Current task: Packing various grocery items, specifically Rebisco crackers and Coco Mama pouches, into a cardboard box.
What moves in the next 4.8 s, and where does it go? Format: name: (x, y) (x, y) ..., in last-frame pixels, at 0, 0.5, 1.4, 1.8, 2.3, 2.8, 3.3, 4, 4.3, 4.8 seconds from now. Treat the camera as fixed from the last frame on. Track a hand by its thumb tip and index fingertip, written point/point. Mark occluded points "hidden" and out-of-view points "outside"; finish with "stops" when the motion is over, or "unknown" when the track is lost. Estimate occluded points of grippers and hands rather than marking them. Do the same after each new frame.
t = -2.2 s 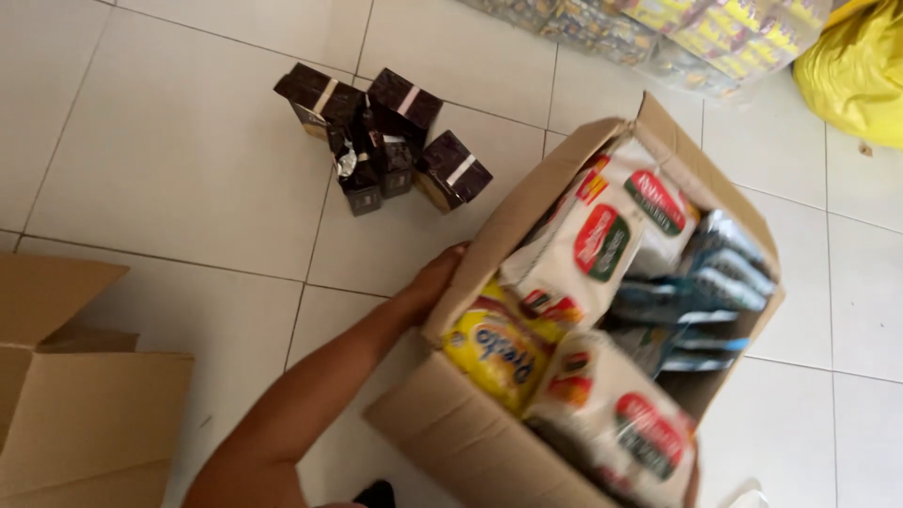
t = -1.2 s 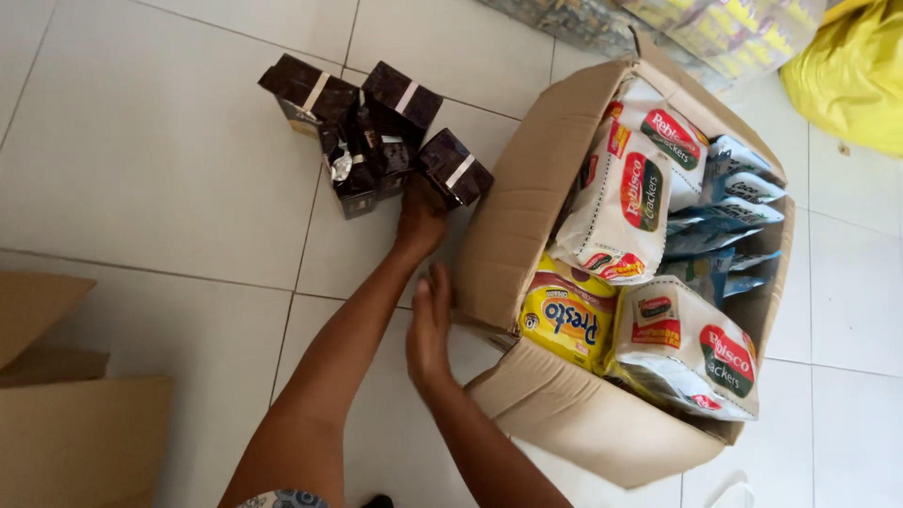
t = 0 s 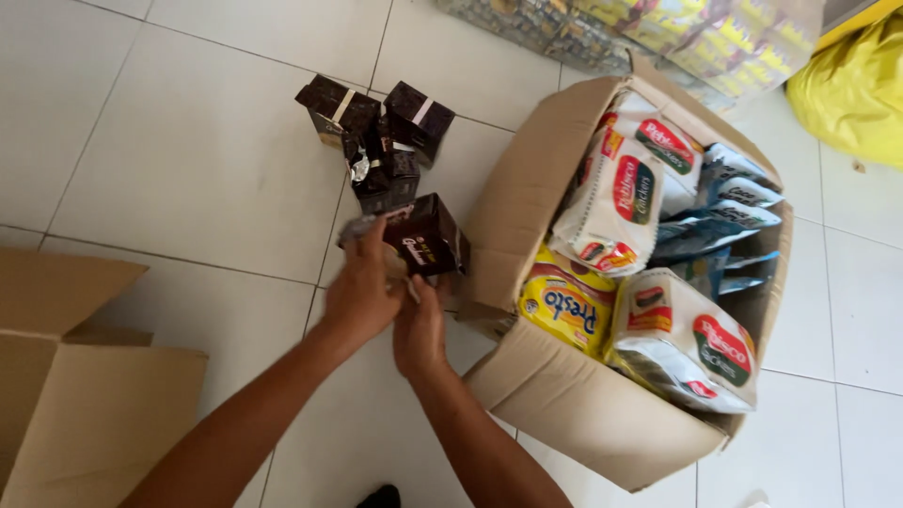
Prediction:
dark brown Grahams cracker pack: (409, 240) (571, 329) (618, 358) (600, 352) (596, 347) (555, 335) stops
dark brown Grahams pack with crumpled tape: (367, 172) (367, 172) (367, 172) (367, 172) (367, 172) (367, 172) (367, 172) (343, 200) (336, 226) (287, 234)
left hand: (404, 284)/(376, 215) (522, 337)/(554, 260) (575, 376)/(603, 298) (571, 376)/(594, 295) (561, 363)/(590, 313) (358, 239)/(357, 234) (315, 220)/(307, 190) (324, 210)/(317, 187) (324, 225)/(306, 217) (285, 256)/(262, 232)
right hand: (420, 280)/(428, 260) (564, 423)/(569, 354) (649, 454)/(602, 395) (636, 439)/(584, 393) (593, 436)/(567, 393) (397, 349)/(397, 326) (352, 283)/(385, 266) (341, 241)/(378, 226) (346, 254)/(375, 240) (320, 277)/(356, 242)

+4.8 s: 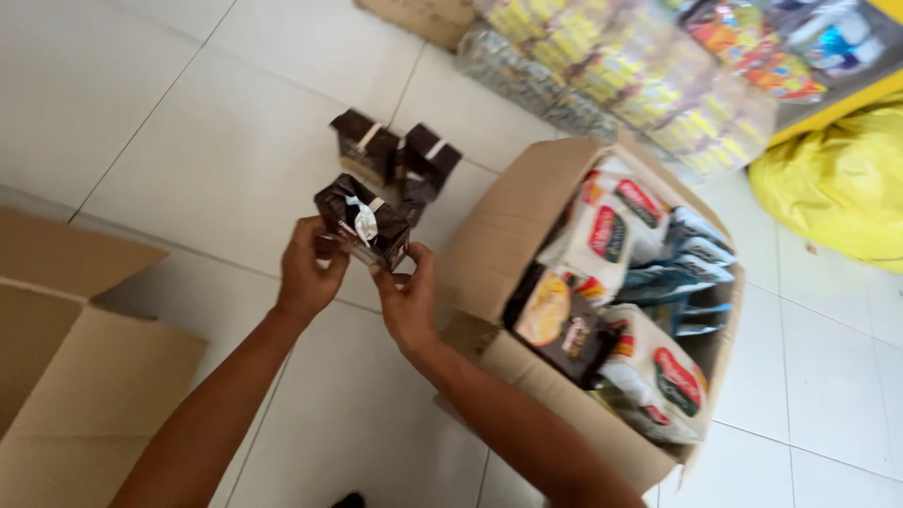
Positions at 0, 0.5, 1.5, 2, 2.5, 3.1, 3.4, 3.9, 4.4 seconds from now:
dark brown Grahams pack with crumpled tape: (363, 226) (674, 296) (724, 338) (699, 344) (700, 363) (669, 345) (666, 346) (653, 346) (630, 347)
left hand: (347, 248)/(334, 226) (549, 318)/(543, 244) (639, 327)/(667, 295) (631, 322)/(671, 303) (623, 329)/(645, 321) (606, 321)/(637, 310) (609, 320)/(642, 310) (603, 324)/(627, 316) (590, 325)/(611, 319)
right hand: (374, 267)/(405, 244) (628, 332)/(653, 259) (700, 390)/(683, 326) (693, 375)/(674, 342) (702, 383)/(688, 336) (671, 366)/(668, 325) (674, 365)/(670, 333) (671, 374)/(670, 336) (651, 362)/(654, 357)

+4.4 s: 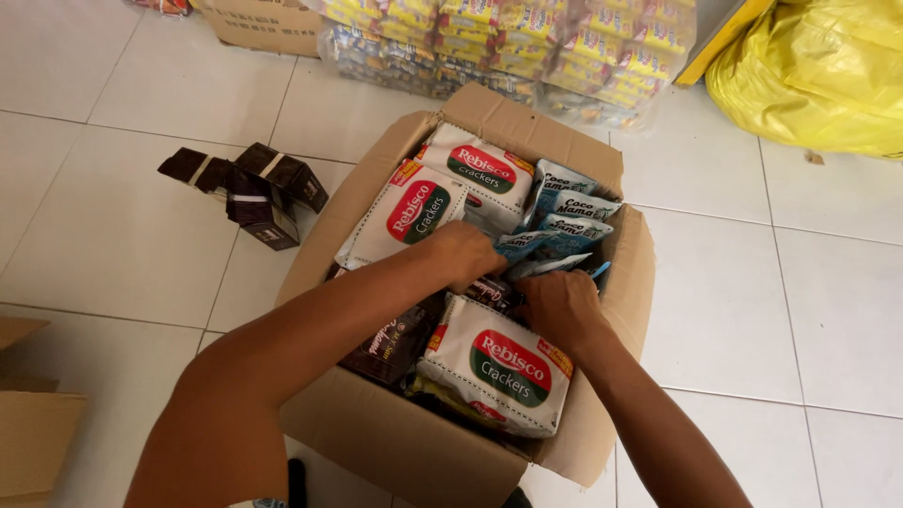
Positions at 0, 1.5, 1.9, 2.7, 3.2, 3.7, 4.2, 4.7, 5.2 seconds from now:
dark brown Grahams cracker pack: (261, 213) (261, 213) (261, 213) (261, 213) (261, 213) (261, 213) (241, 242) (241, 246) (196, 190)
bunch of blue Coco Mama pouches: (566, 217) (568, 230) (573, 232) (590, 230) stops
left hand: (459, 281)/(487, 271) (514, 244)/(515, 246) (528, 252)/(527, 254) (279, 268)/(287, 255) (261, 279)/(248, 264) (270, 277)/(241, 253) (247, 277)/(224, 264) (237, 291)/(219, 273) (185, 250)/(153, 211)
right hand: (521, 303)/(526, 298) (575, 236)/(569, 243) (588, 233)/(589, 242) (292, 329)/(296, 317) (243, 243)/(254, 237) (283, 256)/(284, 253) (283, 277)/(279, 269) (290, 270)/(300, 249) (245, 230)/(268, 205)

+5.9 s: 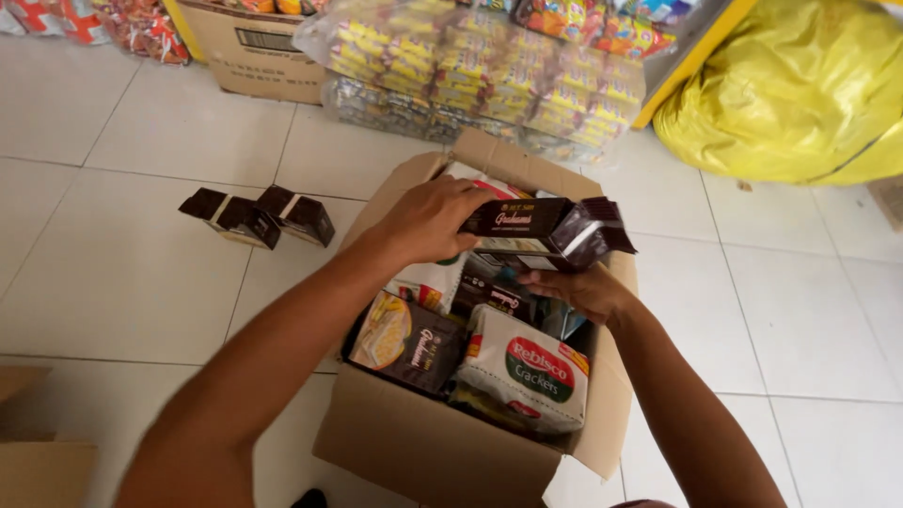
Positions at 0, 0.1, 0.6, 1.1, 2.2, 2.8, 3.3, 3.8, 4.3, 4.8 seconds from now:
dark brown Grahams cracker pack: (543, 233) (543, 238) (533, 247) (530, 255) (525, 265) (524, 278) stops
left hand: (475, 247)/(491, 198) (479, 251)/(496, 206) (473, 254)/(491, 209) (472, 236)/(486, 222) (485, 240)/(489, 231) (495, 254)/(488, 248) (500, 256)/(490, 252) (494, 252)/(485, 255) (500, 255)/(492, 255) (377, 222)/(382, 212)
right hand: (533, 279)/(522, 253) (540, 283)/(527, 262) (559, 289)/(550, 270) (569, 280)/(560, 256) (570, 303)/(570, 283) (553, 296)/(548, 262) (540, 300)/(535, 264) (536, 298)/(536, 261) (539, 298)/(536, 264) (421, 312)/(416, 276)

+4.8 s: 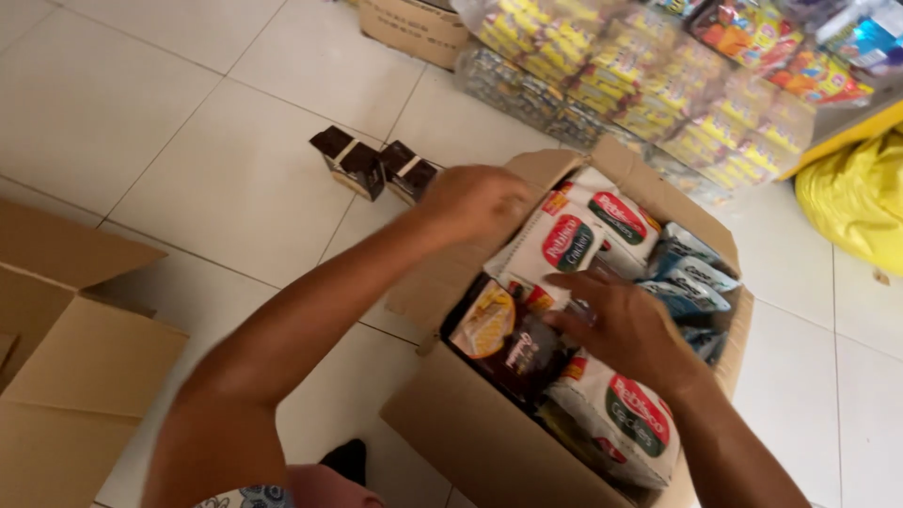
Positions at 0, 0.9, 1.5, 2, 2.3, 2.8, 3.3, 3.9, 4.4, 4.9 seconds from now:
dark brown Grahams cracker pack: (350, 161) (350, 161) (348, 170) (350, 197) (331, 210) (321, 184) (496, 203) (644, 292) (616, 311) (605, 312)
left hand: (512, 210)/(519, 200) (318, 210)/(297, 186) (329, 209)/(315, 178) (333, 225)/(313, 205) (326, 243)/(314, 220) (322, 228)/(310, 205) (460, 237)/(465, 194) (617, 274)/(631, 240) (595, 280)/(603, 264) (595, 279)/(605, 268)
right hand: (547, 317)/(547, 277) (342, 225)/(374, 212) (335, 218)/(366, 193) (363, 227)/(383, 205) (352, 233)/(358, 214) (351, 216)/(360, 200) (517, 265)/(524, 233) (674, 342)/(681, 314) (639, 355)/(652, 365) (635, 344)/(642, 367)

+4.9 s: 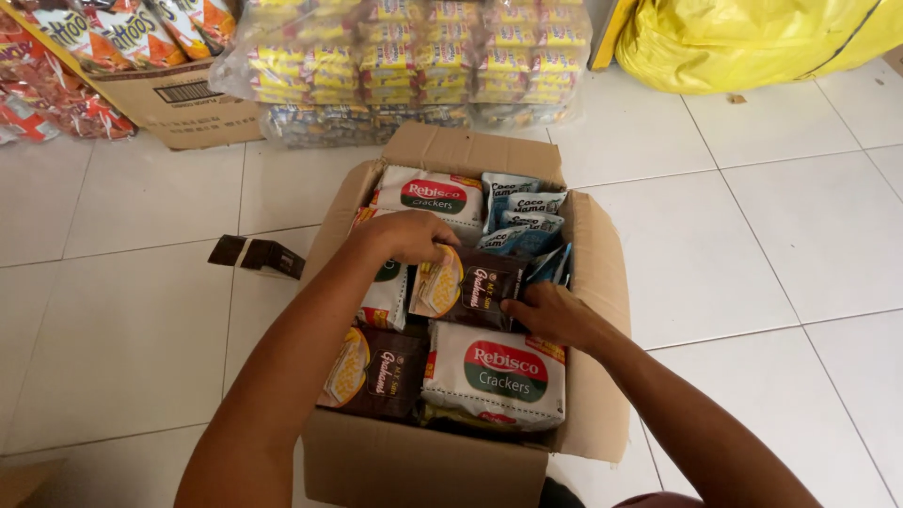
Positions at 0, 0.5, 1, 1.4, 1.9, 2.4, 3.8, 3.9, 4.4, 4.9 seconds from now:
dark brown Grahams cracker pack: (467, 289) (460, 294) (464, 292) (443, 295) stops
dark brown Grahams cracker pack: (257, 257) (257, 257) (257, 257) (257, 257) (257, 257) (262, 269) (218, 233) (235, 212) (381, 144) (421, 170)
left hand: (446, 263)/(456, 245) (450, 254)/(445, 254) (425, 249)/(429, 232) (260, 251)/(267, 238) (230, 307)/(226, 299) (228, 301)/(202, 284) (193, 260)/(179, 244) (206, 238)/(187, 220) (341, 152)/(324, 121) (398, 159)/(395, 132)
right hand: (505, 305)/(530, 319) (502, 307)/(529, 328) (500, 306)/(538, 319) (475, 299)/(510, 309) (211, 326)/(234, 322) (272, 302)/(300, 293) (239, 263)/(259, 236) (252, 251)/(269, 222) (386, 186)/(404, 145) (457, 178)/(454, 188)

